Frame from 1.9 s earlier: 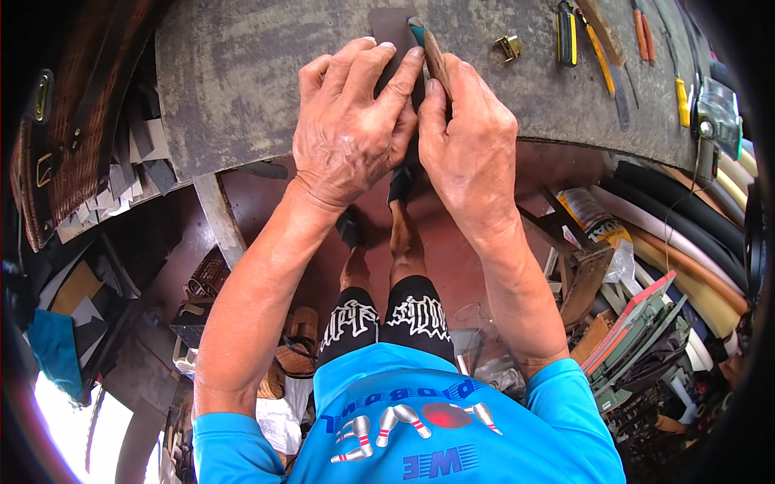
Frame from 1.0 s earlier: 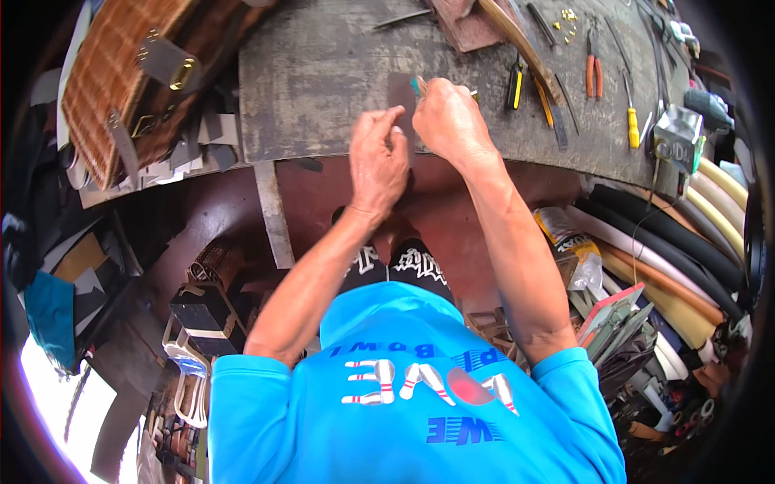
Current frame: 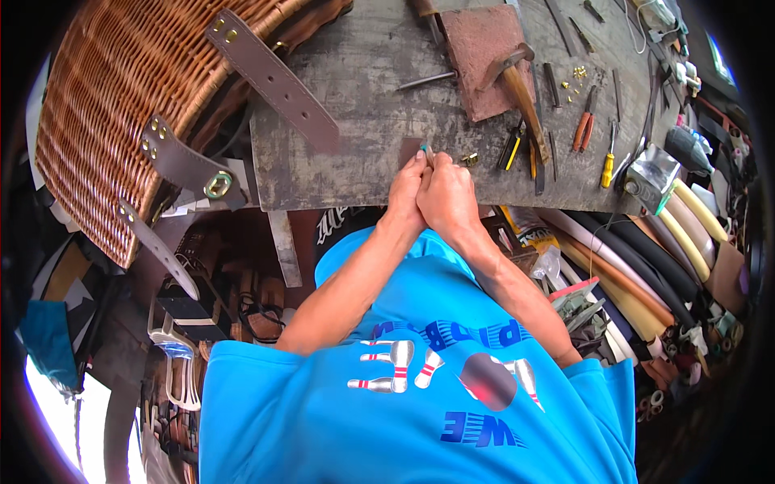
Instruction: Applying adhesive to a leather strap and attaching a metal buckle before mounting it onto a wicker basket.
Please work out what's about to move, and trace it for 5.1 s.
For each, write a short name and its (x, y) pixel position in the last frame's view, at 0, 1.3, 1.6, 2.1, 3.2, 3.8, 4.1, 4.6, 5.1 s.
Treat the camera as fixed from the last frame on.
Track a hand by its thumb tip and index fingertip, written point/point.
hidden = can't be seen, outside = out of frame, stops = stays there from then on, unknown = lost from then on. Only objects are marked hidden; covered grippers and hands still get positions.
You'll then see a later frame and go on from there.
leather knife with teal band: (427, 154) (509, 314) (504, 273) (457, 220) (431, 215) (378, 266) (381, 188) (458, 274) (505, 318)
left hand: (425, 149)/(441, 153) (412, 178)/(416, 154) (407, 179)/(412, 157) (404, 183)/(412, 160) (410, 181)/(416, 159) (421, 148)/(437, 154) (424, 147)/(440, 153) (404, 166)/(403, 160) (407, 160)/(403, 149)
right hand: (431, 164)/(437, 169) (424, 175)/(429, 177) (414, 178)/(417, 171) (414, 181)/(417, 171) (417, 174)/(421, 176) (427, 163)/(433, 165) (424, 163)/(432, 165) (403, 162)/(422, 157) (406, 153)/(415, 147)

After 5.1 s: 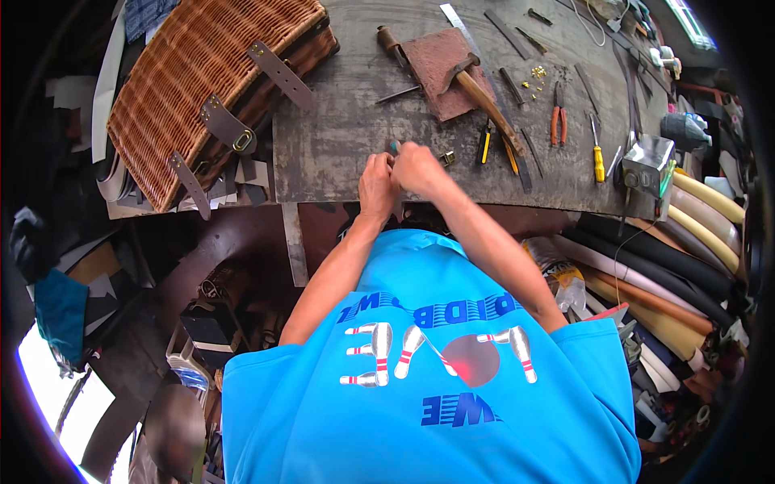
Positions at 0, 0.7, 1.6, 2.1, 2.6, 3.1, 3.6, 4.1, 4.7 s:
dark brown leather strap: (390, 152) (386, 151) (379, 191) (385, 191) (389, 191) (394, 188) (398, 188) (404, 176) (387, 170)
leather knife with teal band: (395, 148) (523, 173) (516, 205) stops
small brass buckle: (447, 157) (447, 157) (441, 159) (407, 152) (412, 152) (416, 153) (417, 156) (415, 155) (413, 168)
left hand: (398, 170)/(393, 159) (397, 160)/(376, 144) (381, 160)/(387, 156) (387, 160)/(400, 155) (394, 160)/(405, 157) (399, 159)/(409, 156) (403, 165)/(414, 160) (403, 163)/(413, 155) (419, 175)/(406, 157)
right hand: (393, 158)/(404, 156) (464, 167)/(486, 143) (446, 160)/(442, 149) (419, 158)/(419, 146) (420, 157)/(417, 146) (426, 157)/(422, 146) (429, 157)/(425, 146) (424, 170)/(421, 151) (422, 180)/(423, 161)

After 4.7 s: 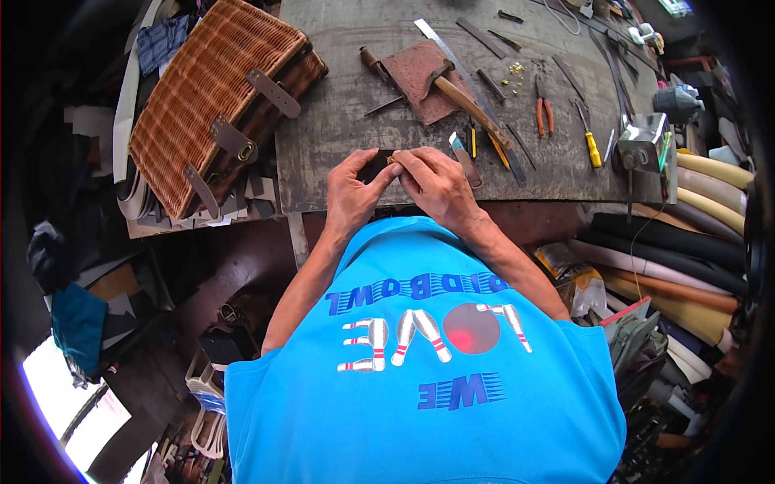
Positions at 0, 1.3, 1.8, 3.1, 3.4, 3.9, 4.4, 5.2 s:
dark brown leather strap: (373, 169) (376, 203) (381, 193) (392, 219) (389, 208) (387, 187) (391, 227) (410, 242)
small brass buckle: (391, 160) (386, 180) (397, 193) (413, 218) (412, 206) (403, 190) (403, 190) (406, 208)
left hand: (402, 170)/(391, 156) (391, 190)/(382, 157) (406, 207)/(396, 173) (419, 234)/(414, 197) (417, 222)/(413, 182) (406, 194)/(400, 176) (403, 196)/(407, 189) (409, 213)/(405, 212)
right hand: (405, 174)/(402, 154) (402, 178)/(393, 164) (415, 192)/(406, 173) (427, 217)/(421, 202) (427, 204)/(421, 177) (408, 207)/(404, 183) (410, 195)/(408, 185) (414, 211)/(413, 206)

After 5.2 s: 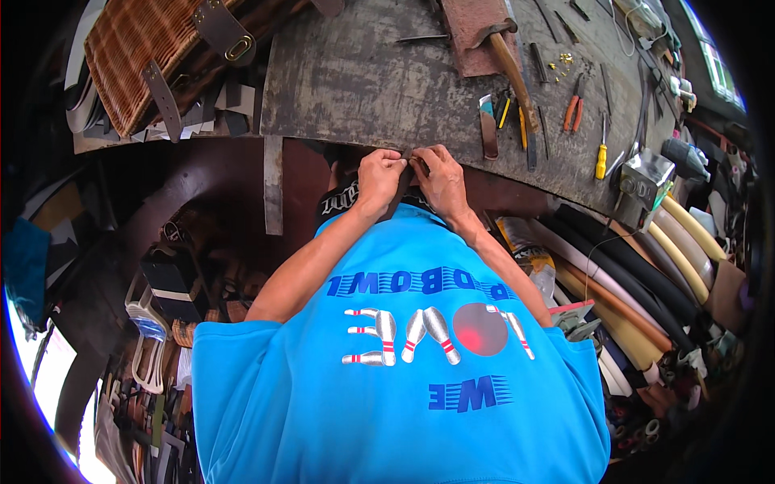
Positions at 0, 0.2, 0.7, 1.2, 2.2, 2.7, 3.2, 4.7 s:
dark brown leather strap: (398, 191) (397, 193) (406, 182) (402, 182) (375, 88) (381, 98) (383, 97) (386, 89)
leather knife with teal band: (488, 128) (488, 128) (488, 128) (488, 128) (485, 115) (493, 118) (403, 92) (395, 87)
small brass buckle: (409, 157) (409, 156) (410, 156) (411, 155) (451, 96) stops
left hand: (406, 160)/(400, 157) (406, 157)/(406, 158) (405, 158)/(403, 159) (404, 158)/(402, 156) (378, 100)/(362, 72) (382, 123)/(379, 96) (383, 126)/(380, 99) (387, 132)/(390, 100)
right hand: (417, 162)/(417, 156) (417, 161)/(417, 155) (415, 163)/(418, 158) (419, 161)/(419, 154) (475, 128)/(490, 117) (494, 133)/(499, 125) (406, 112)/(412, 98) (388, 101)/(403, 97)

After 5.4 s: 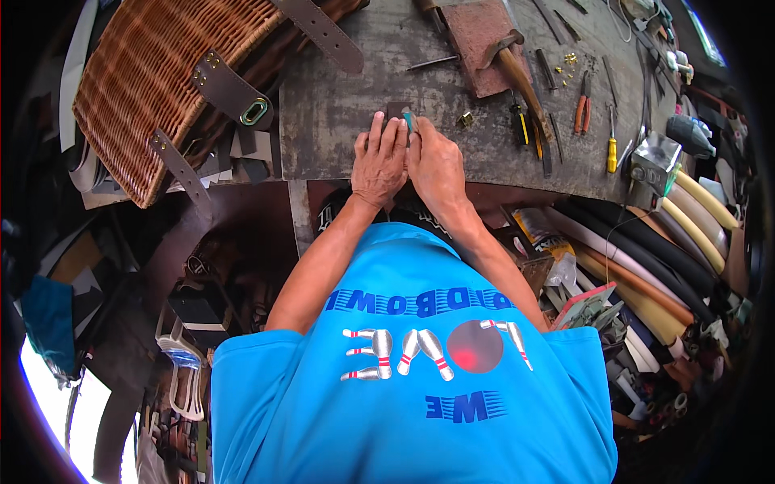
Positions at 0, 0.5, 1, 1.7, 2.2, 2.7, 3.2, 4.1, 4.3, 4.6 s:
dark brown leather strap: (395, 113) (389, 113) (390, 114) (395, 116) (402, 110) (401, 113) (400, 115) (397, 120) (412, 118) (407, 126)
leather knife with teal band: (411, 122) (402, 120) (400, 114) (402, 112) (399, 116) (396, 117) (397, 110) (467, 133) (480, 138) (500, 146)
small brass buckle: (466, 119) (466, 119) (466, 119) (466, 119) (466, 119) (466, 119) (466, 119) (454, 112) (457, 118) (467, 159)
left hand: (403, 152)/(403, 122) (402, 153)/(405, 127) (407, 158)/(403, 128) (410, 160)/(411, 133) (403, 161)/(403, 131) (400, 165)/(401, 131) (404, 159)/(403, 127) (398, 129)/(378, 103) (414, 125)/(408, 101) (458, 164)/(463, 148)
right hand: (416, 135)/(417, 124) (409, 133)/(412, 118) (398, 127)/(409, 124) (406, 118)/(412, 114) (399, 132)/(406, 124) (393, 136)/(402, 132) (393, 123)/(405, 115) (463, 115)/(462, 101) (457, 116)/(461, 108) (474, 164)/(465, 151)

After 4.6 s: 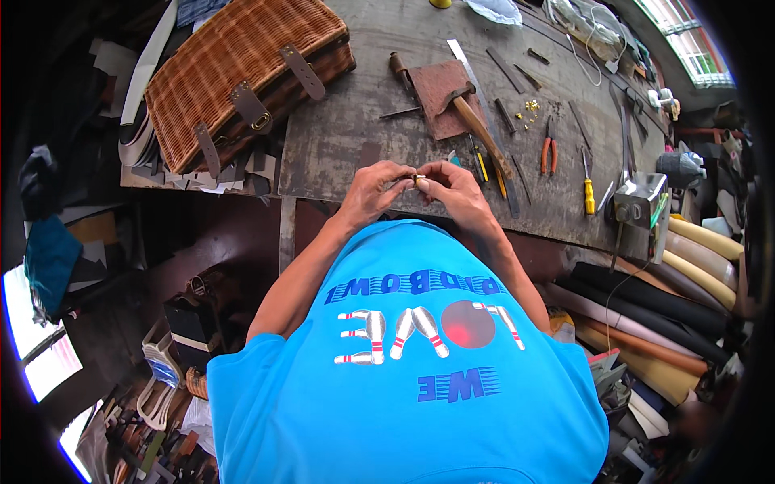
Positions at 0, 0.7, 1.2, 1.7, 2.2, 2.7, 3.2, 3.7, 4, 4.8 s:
dark brown leather strap: (375, 156) (365, 170) (365, 170) (365, 170) (372, 163) (382, 221) (393, 239) (392, 233) (391, 223) (383, 218)
small brass buckle: (417, 179) (405, 225) (395, 234) (395, 208) (402, 148) (382, 197) stops
left hand: (410, 184)/(415, 171) (397, 228)/(405, 215) (388, 250)/(397, 225) (375, 230)/(363, 186) (382, 182)/(360, 164) (402, 222)/(382, 219) (396, 216)/(393, 211) (388, 212)/(393, 207) stops
right hand: (423, 183)/(419, 176) (409, 230)/(403, 224) (400, 237)/(397, 230) (398, 211)/(396, 208) (403, 148)/(403, 142) (388, 193)/(382, 188) (384, 193)/(380, 189) stops

